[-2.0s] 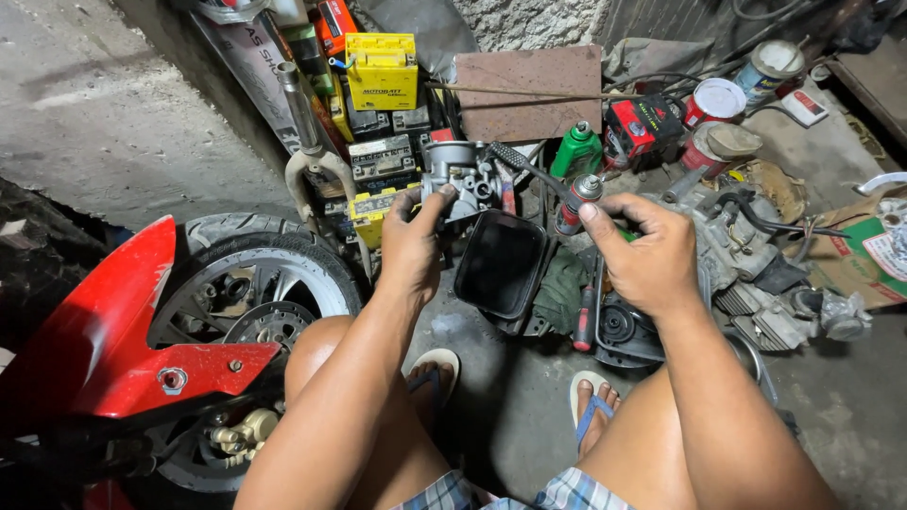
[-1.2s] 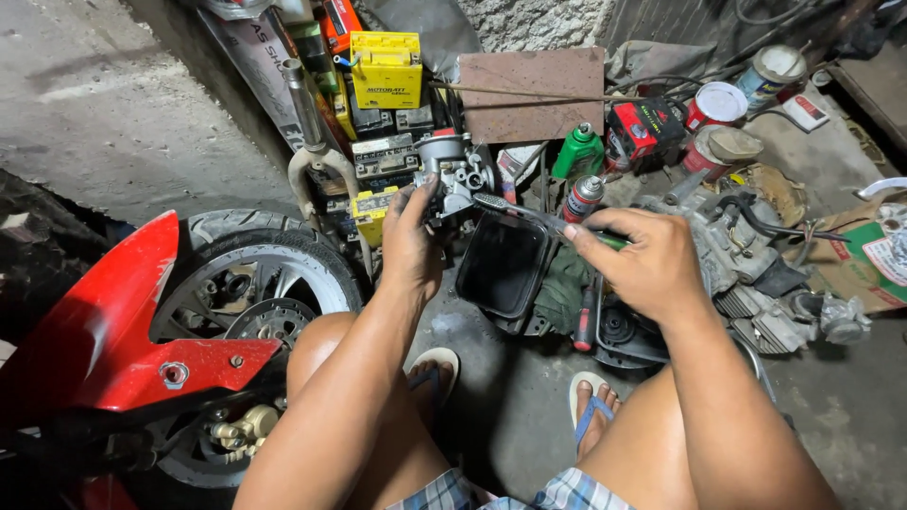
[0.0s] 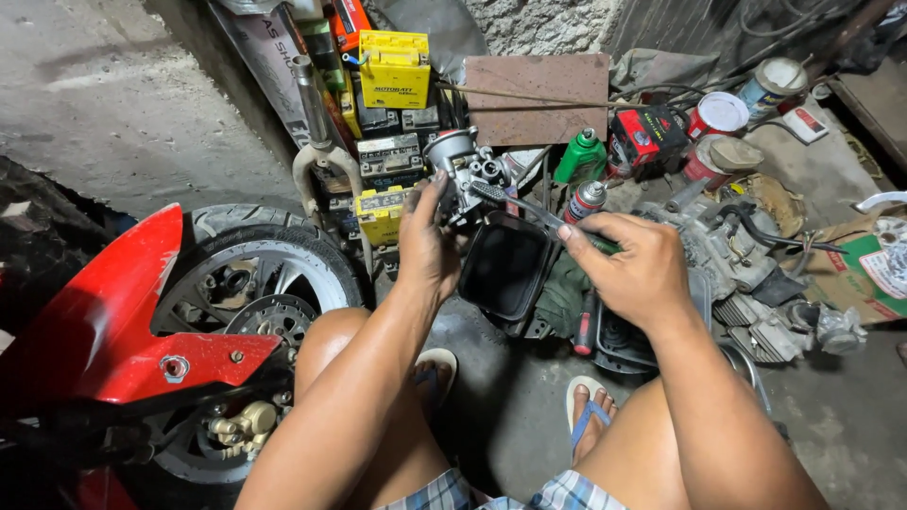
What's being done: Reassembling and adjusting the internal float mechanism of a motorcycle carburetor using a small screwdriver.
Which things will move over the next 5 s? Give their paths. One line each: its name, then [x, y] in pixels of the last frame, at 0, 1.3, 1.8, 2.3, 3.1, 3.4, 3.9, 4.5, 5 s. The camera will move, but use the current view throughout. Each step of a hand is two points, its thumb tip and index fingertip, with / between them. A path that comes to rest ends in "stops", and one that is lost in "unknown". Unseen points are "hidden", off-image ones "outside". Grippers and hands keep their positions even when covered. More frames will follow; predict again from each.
silver metal carburetor: [462, 177] [486, 185] [483, 190] [484, 189] [481, 181] [482, 176] [480, 186] [468, 180] [486, 187]
small brush with green and black handle: [544, 217] [579, 201] [562, 195] [563, 200] [555, 196] [552, 194] [557, 211] [571, 201] [553, 216]
left hand: [447, 167]/[438, 179] [492, 195]/[478, 183] [497, 211]/[469, 187] [499, 211]/[466, 186] [499, 223]/[478, 172] [497, 224]/[479, 174] [493, 230]/[474, 182] [479, 200]/[446, 180] [493, 200]/[470, 179]
right hand: [569, 230]/[577, 234] [604, 214]/[615, 211] [594, 213]/[601, 215] [589, 218]/[603, 221] [584, 217]/[593, 215] [586, 221]/[597, 211] [577, 238]/[590, 233] [597, 226]/[606, 228] [575, 236]/[583, 235]

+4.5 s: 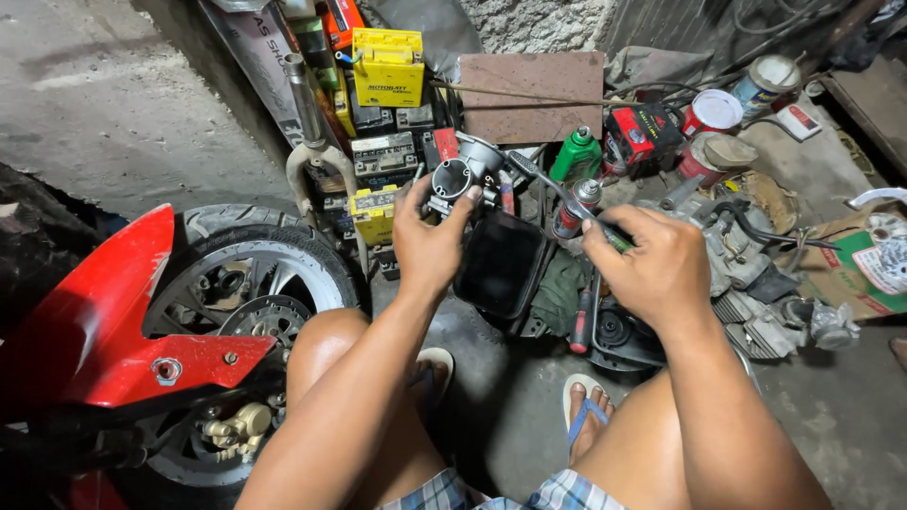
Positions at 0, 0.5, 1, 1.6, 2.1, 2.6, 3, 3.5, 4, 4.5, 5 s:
silver metal carburetor: [463, 177] [482, 184] [484, 187] [489, 188] [482, 179] [479, 180] [476, 181] [472, 181] [473, 184] stops
small brush with green and black handle: [567, 198] [548, 213] [552, 209] [557, 209] [574, 196] [568, 196] [561, 199] [572, 197] [567, 197] stops
left hand: [474, 197]/[441, 177] [488, 197]/[466, 177] [489, 199]/[465, 181] [482, 193]/[465, 178] [463, 178]/[454, 171] [456, 167]/[459, 167] [449, 172]/[457, 176] [444, 159]/[463, 169] [438, 166]/[463, 184] [437, 164]/[466, 183] [435, 160]/[471, 183]
right hand: [592, 222]/[602, 225] [571, 233]/[579, 232] [575, 231]/[581, 235] [583, 232]/[586, 235] [602, 219]/[610, 216] [596, 217]/[599, 215] [591, 219]/[588, 212] [598, 214]/[601, 208] [594, 209]/[595, 202] [595, 214]/[597, 202] [598, 222]/[600, 210]

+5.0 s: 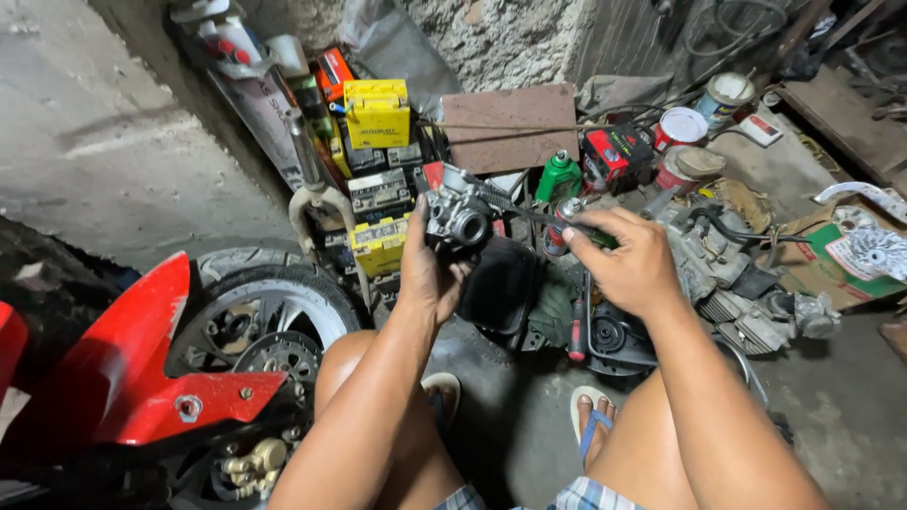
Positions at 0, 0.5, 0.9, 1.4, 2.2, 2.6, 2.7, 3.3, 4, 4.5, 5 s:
silver metal carburetor: [459, 214] [450, 214] [465, 212] [453, 211] [464, 205] [475, 201] [463, 198] [463, 207] [470, 209] [463, 202] [473, 201]
small brush with green and black handle: [546, 218] [584, 178] [547, 213] [562, 221] [546, 217] [565, 225] [562, 221] [538, 284] [539, 281] [585, 215] [549, 209]
left hand: [424, 190]/[459, 208] [391, 189]/[462, 202] [434, 189]/[474, 214] [414, 185]/[464, 214] [421, 189]/[488, 210] [430, 198]/[487, 217] [414, 188]/[478, 205] [419, 191]/[478, 214] [429, 190]/[484, 217] [422, 189]/[470, 209] [443, 186]/[478, 206]
right hand: [574, 233]/[575, 222] [604, 212]/[603, 205] [571, 231]/[571, 222] [587, 238]/[584, 238] [559, 228]/[557, 225] [582, 230]/[577, 235] [584, 233]/[581, 250] [551, 291]/[550, 269] [556, 279]/[564, 280] [612, 239]/[609, 224] [570, 224]/[569, 235]

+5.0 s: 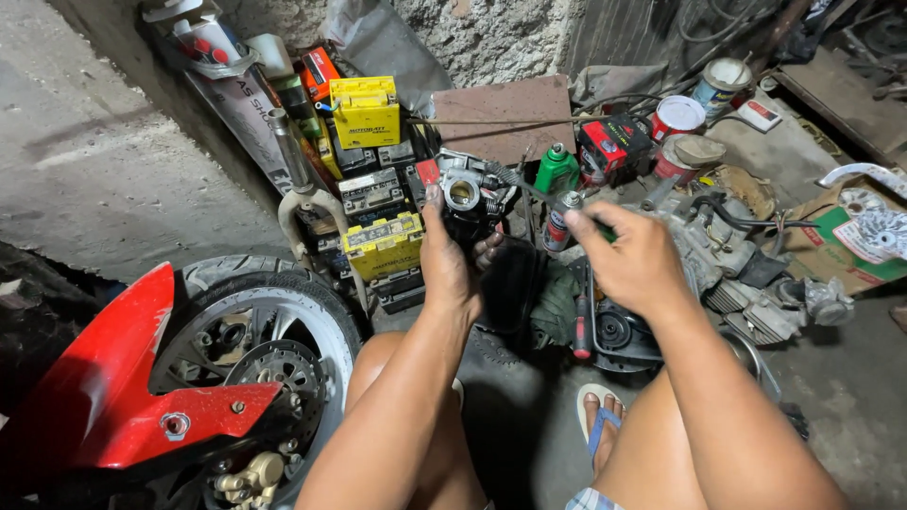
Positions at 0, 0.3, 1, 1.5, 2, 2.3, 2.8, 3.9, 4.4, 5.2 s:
silver metal carburetor: [469, 195] [462, 193] [459, 196] [460, 195] [457, 195] [457, 194] [458, 194] [455, 197] [456, 197] [448, 194]
small brush with green and black handle: [550, 201] [552, 197] [551, 213] [545, 225] [541, 226] [541, 220] [532, 228] [543, 218] [522, 228] [512, 227]
left hand: [436, 180]/[475, 201] [427, 185]/[471, 207] [421, 186]/[468, 206] [422, 182]/[472, 203] [421, 185]/[469, 205] [422, 186]/[468, 205] [419, 185]/[466, 205] [411, 181]/[479, 207] [408, 185]/[472, 210] [407, 180]/[444, 206]
right hand: [573, 216]/[573, 228] [579, 214]/[583, 220] [580, 225]/[581, 237] [572, 234]/[577, 239] [571, 238]/[577, 249] [570, 232]/[577, 244] [557, 235]/[567, 237] [569, 227]/[583, 225] [548, 244]/[562, 255] [540, 246]/[549, 260]

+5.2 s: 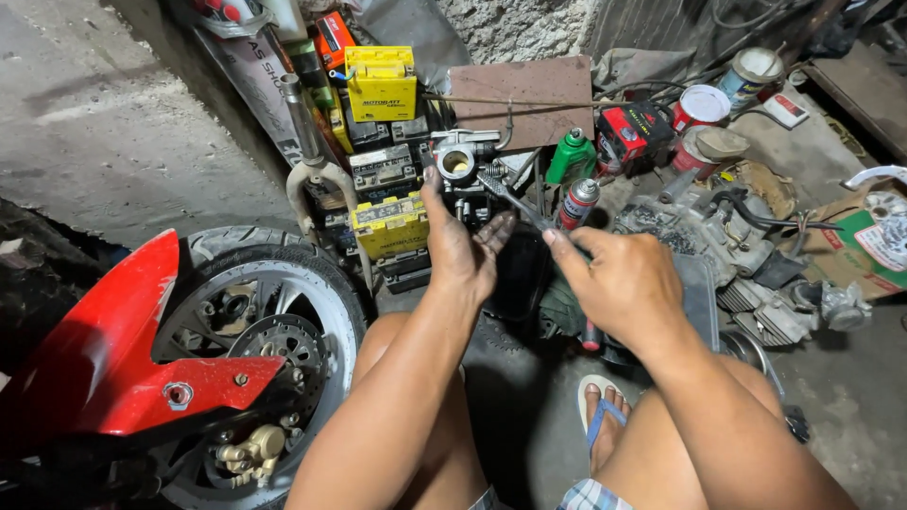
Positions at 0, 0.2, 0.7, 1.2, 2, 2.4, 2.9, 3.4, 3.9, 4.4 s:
small brush with green and black handle: [530, 214] [518, 218] [572, 184] [546, 279] [566, 244] [585, 201] [557, 206] [552, 208] [543, 197] [556, 194]
left hand: [424, 159]/[458, 188] [419, 154]/[465, 183] [408, 173]/[466, 188] [424, 166]/[489, 183] [421, 160]/[477, 175] [428, 158]/[470, 168] [434, 161]/[469, 168] [420, 166]/[448, 170] [433, 159]/[458, 169] [415, 157]/[456, 163]
right hand: [559, 236]/[566, 250] [545, 244]/[557, 259] [600, 226]/[602, 235] [561, 282]/[573, 288] [585, 253]/[591, 254] [616, 222]/[618, 231] [591, 223]/[595, 234] [584, 229]/[594, 237] [575, 226]/[580, 237] [589, 215]/[593, 232]

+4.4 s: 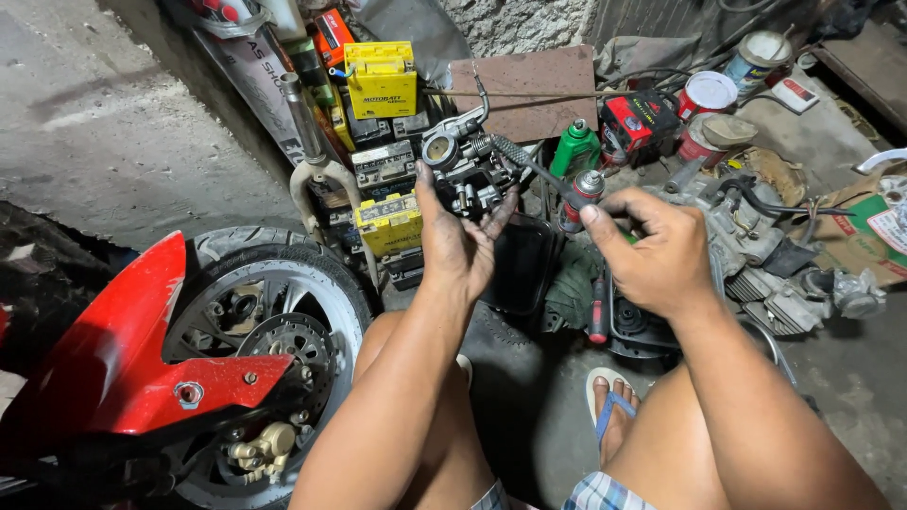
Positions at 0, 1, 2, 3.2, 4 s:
small brush with green and black handle: [558, 184] [552, 193] [564, 184] [560, 198] [592, 188]
left hand: [415, 151]/[457, 156] [431, 147]/[451, 157] [436, 150]/[465, 160] [461, 153]/[457, 178] [443, 161]/[467, 163]
right hand: [592, 205]/[596, 222] [588, 219]/[599, 225] [596, 213]/[604, 224] [589, 223]/[602, 229] [618, 210]/[622, 221]

